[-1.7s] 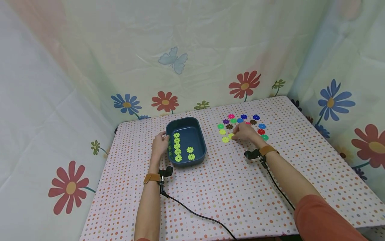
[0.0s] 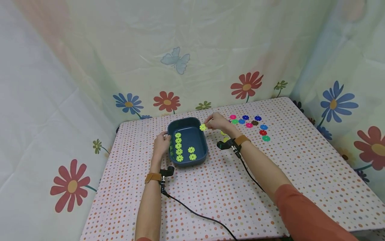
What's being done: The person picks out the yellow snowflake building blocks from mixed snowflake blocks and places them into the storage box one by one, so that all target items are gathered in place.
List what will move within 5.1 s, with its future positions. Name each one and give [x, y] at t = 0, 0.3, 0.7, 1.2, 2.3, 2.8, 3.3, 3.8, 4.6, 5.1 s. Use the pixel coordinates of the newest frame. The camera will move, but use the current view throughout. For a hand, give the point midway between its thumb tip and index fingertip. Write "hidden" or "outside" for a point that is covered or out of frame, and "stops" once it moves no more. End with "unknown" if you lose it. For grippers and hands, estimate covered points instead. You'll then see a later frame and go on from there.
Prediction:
yellow snowflake block: [203, 127] [195, 130] [189, 136] [189, 144] stops
right hand: [214, 125] [205, 128] [199, 133] [199, 138] [197, 139] [196, 138] [200, 131] [220, 124] [236, 131] [234, 136]

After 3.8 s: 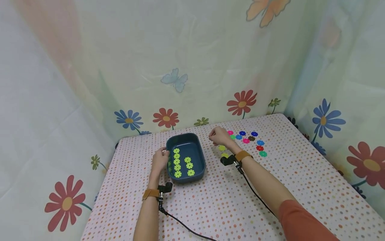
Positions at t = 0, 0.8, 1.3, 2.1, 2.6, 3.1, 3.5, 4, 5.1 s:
yellow snowflake block: [222, 148] [222, 148] [222, 147] [223, 146] [219, 140] [202, 139] [189, 141] [185, 148] [187, 153]
right hand: [217, 138] [233, 145] [232, 149] [234, 144] [229, 139] [212, 137] [200, 139] [198, 145] [195, 146]

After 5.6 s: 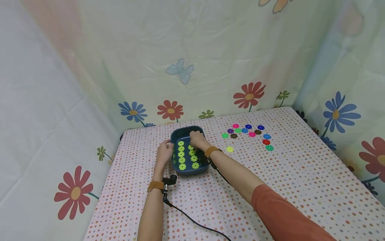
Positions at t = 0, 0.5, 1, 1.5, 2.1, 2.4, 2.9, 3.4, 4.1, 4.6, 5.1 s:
yellow snowflake block: [230, 149] [230, 149] [230, 149] [230, 149] [230, 149] [230, 149] [229, 149] [229, 147] [228, 139] [213, 131] [201, 131]
right hand: [200, 141] [200, 139] [205, 135] [226, 130] [241, 137] [240, 143] [238, 149] [238, 147] [239, 137] [224, 129] [211, 129]

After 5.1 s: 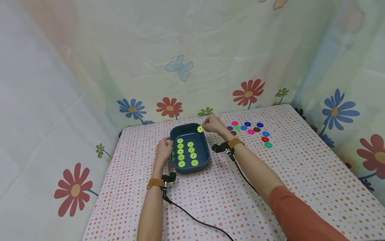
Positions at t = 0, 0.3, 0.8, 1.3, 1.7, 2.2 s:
yellow snowflake block: [200, 129] [193, 132] [188, 135] [189, 138] stops
right hand: [211, 127] [204, 130] [201, 131] [199, 133] stops

